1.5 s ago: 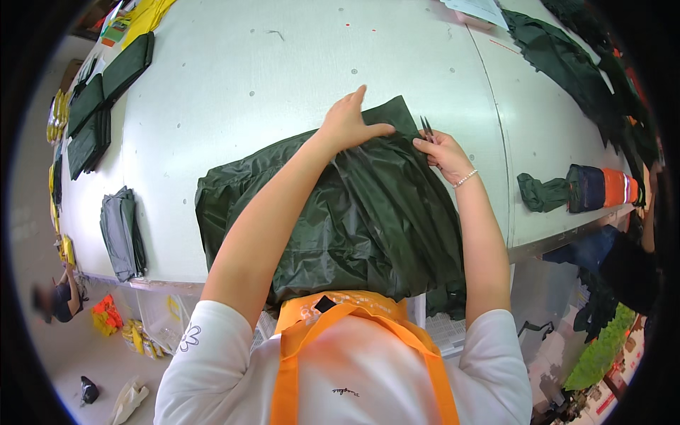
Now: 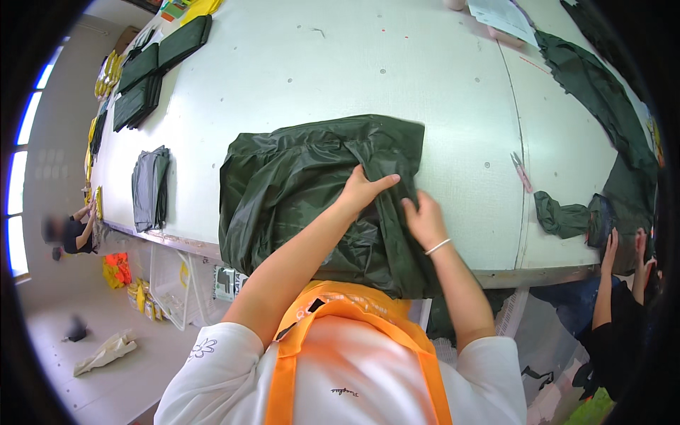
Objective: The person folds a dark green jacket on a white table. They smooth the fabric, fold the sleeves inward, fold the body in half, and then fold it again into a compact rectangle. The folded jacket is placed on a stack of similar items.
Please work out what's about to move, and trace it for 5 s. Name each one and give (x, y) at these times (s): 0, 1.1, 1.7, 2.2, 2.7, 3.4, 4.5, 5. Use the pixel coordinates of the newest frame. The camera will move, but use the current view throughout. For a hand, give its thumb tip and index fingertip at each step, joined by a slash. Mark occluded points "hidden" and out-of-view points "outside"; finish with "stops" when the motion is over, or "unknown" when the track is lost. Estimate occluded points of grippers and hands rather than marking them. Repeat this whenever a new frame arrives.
dark green jacket: (324, 202) (334, 382) (225, 218) (298, 138) (303, 149) (272, 160) (248, 164) (286, 130)
small thread snips: (521, 172) (521, 172) (521, 172) (521, 172) (530, 172) hidden (290, 217) (235, 186)
left hand: (391, 178)/(378, 168) (285, 372)/(286, 363) unknown
right hand: (404, 202)/(412, 199) (412, 407)/(414, 408) unknown

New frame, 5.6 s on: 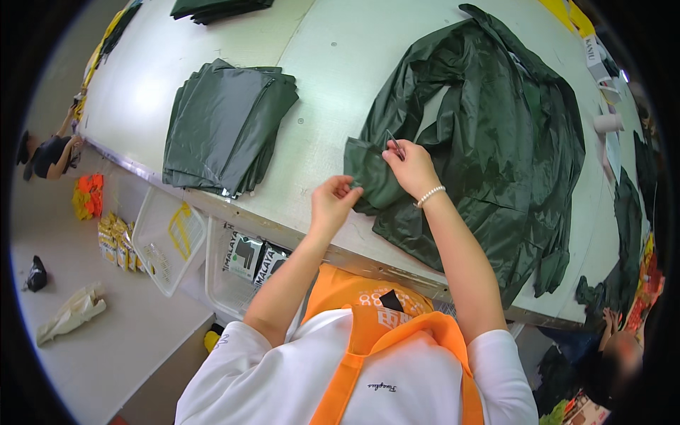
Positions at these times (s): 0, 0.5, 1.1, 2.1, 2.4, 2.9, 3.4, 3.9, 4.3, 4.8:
dark green jacket: (494, 154) (487, 147) (489, 149) (486, 154) (485, 161) (496, 163) (497, 167) (496, 172) (490, 178) (494, 187)
small thread snips: (396, 147) (424, 134) (431, 142) (423, 171) (402, 180) (422, 195) (447, 215) (479, 242) (460, 273) (435, 279)
left hand: (359, 189)/(352, 182) (390, 162)/(395, 142) (393, 154)/(393, 149) (341, 201)/(335, 203) (329, 209)/(327, 184) (379, 175)/(397, 138) (406, 151)/(403, 146) (353, 178)/(351, 173) (384, 211)/(383, 202) (401, 223)/(413, 219)
right hand: (388, 152)/(390, 147) (406, 157)/(411, 151) (419, 154)/(425, 151) (405, 197)/(421, 166) (387, 203)/(400, 182) (424, 153)/(431, 163) (420, 165)/(428, 163) (460, 214)/(471, 221) (449, 246)/(458, 255) (424, 244)/(427, 235)

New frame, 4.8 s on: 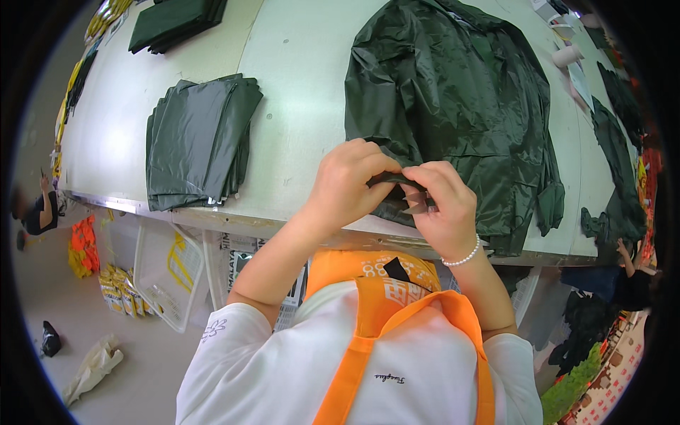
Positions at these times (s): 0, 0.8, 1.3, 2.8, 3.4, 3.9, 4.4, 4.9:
dark green jacket: (462, 117) (459, 116) (459, 115) (470, 113) (461, 101) (448, 95) (451, 97) (443, 85)
small thread snips: (427, 200) (436, 196) (440, 194) (388, 101) (389, 97) (380, 80) (376, 81) (360, 85)
left hand: (383, 177)/(393, 168) (388, 184)/(388, 178) (396, 179)/(396, 170) (222, 142)/(217, 133) (333, 100)/(335, 75) (328, 85)/(323, 81) (341, 94)/(334, 95) (342, 93)/(337, 94)
right hand: (412, 192)/(411, 178) (408, 189)/(412, 183) (416, 184)/(423, 181) (383, 107)/(390, 88) (392, 104)/(391, 93) (371, 82)/(375, 87) (369, 85)/(373, 88) (365, 91)/(364, 80)

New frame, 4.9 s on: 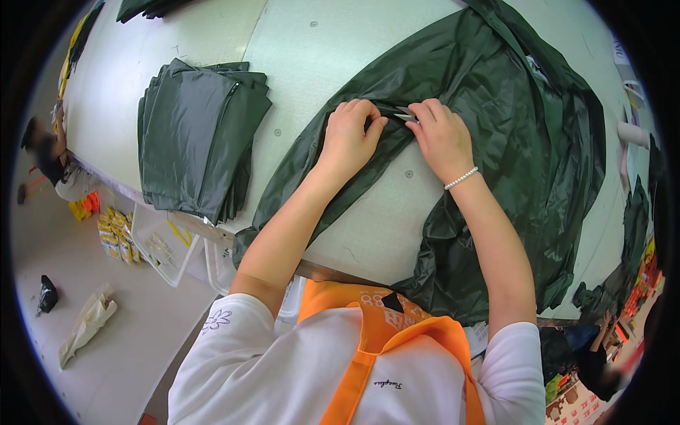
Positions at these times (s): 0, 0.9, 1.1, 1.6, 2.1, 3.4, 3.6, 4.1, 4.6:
small thread snips: (407, 115) (387, 110) (386, 108) (386, 105) (386, 103) (396, 102) (395, 105) (412, 113) (397, 108)
left hand: (381, 121)/(373, 120) (370, 104)/(362, 106) (369, 102)/(362, 105) (365, 98)/(361, 102) (363, 95)/(362, 101) (364, 94)/(363, 91) (363, 93)/(360, 90) (331, 184)/(329, 183) (296, 330)/(290, 318)
right hand: (411, 124)/(415, 111) (396, 119)/(397, 108) (394, 116)/(395, 107) (392, 114)/(395, 106) (392, 110)/(396, 104) (394, 107)/(400, 98) (396, 112)/(402, 103) (409, 119)/(416, 109) (390, 112)/(394, 103)

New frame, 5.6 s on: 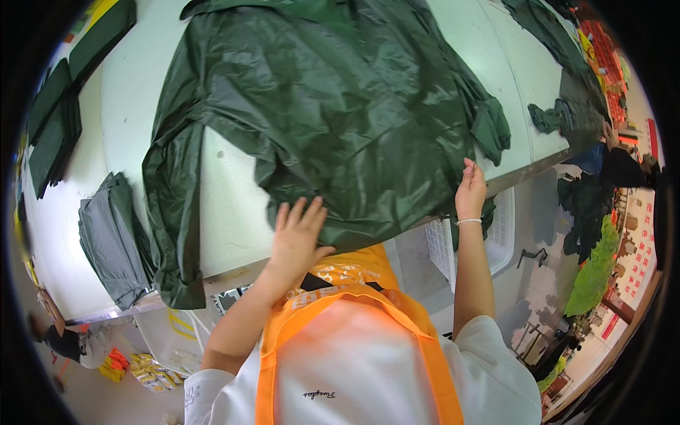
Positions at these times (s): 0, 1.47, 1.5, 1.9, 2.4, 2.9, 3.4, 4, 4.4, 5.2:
dark green jacket: (345, 117) (442, 116) (445, 116) (468, 126) (397, 109) (392, 112) (435, 122) (441, 123) (432, 120) (439, 123)
small thread snips: hidden (521, 167) (525, 171) (536, 185) (511, 139) hidden hidden (513, 135) (518, 122) (520, 133)
left hand: (328, 248)/(324, 209) (498, 162)/(506, 147) (497, 165)/(508, 151) (494, 175)/(507, 175) (437, 219)/(441, 212) (491, 139)/(478, 121) (496, 148)/(493, 134) (497, 143)/(503, 117) (492, 140)/(484, 129) (502, 118)/(494, 120)
right hand: (469, 167)/(467, 161) (507, 163)/(507, 153) (509, 165)/(511, 156) (515, 186)/(526, 178) (501, 142)/(505, 132) (494, 127)/(499, 135) (504, 141)/(503, 110) (504, 136)/(507, 132) (511, 127)/(508, 130) (518, 136)/(524, 131)

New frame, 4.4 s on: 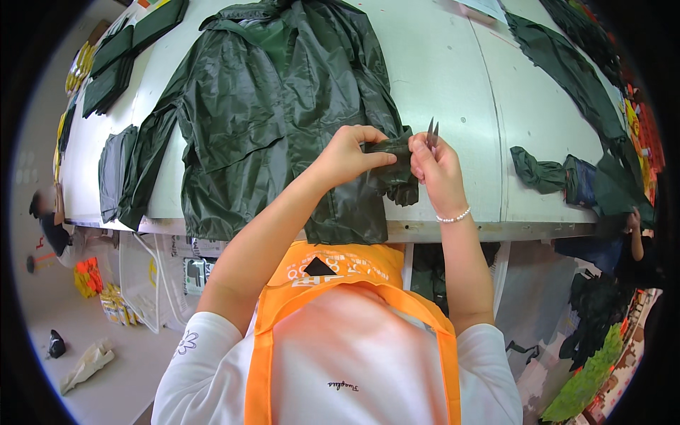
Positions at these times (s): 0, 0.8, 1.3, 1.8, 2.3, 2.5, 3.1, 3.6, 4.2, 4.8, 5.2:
dark green jacket: (287, 122) (287, 125) (285, 124) (284, 122) (282, 120) (281, 119) (280, 120) (277, 121) (269, 126) (280, 118) (279, 118)
small thread snips: (431, 137) (419, 147) (436, 146) (430, 153) (407, 153) (415, 141) (400, 142) (427, 138) (452, 135) (468, 174) (475, 181)
left hand: (389, 158)/(386, 146) (390, 126)/(393, 133) (388, 133)/(393, 142) (372, 143)/(373, 136) (365, 143)/(354, 137) (373, 147)/(361, 143) (376, 147)/(363, 141) (377, 119)/(358, 125) (409, 209)/(398, 198) (388, 165)/(374, 160) (353, 165)/(339, 163)
right hand: (414, 142)/(413, 148) (415, 152)/(427, 144) (408, 159)/(418, 139) (407, 141)/(421, 142) (398, 156)/(404, 146) (405, 145)/(413, 139) (396, 145)/(406, 143) (406, 142)/(420, 132) (435, 127)/(444, 125) (437, 162)/(458, 163) (464, 173)/(474, 176)

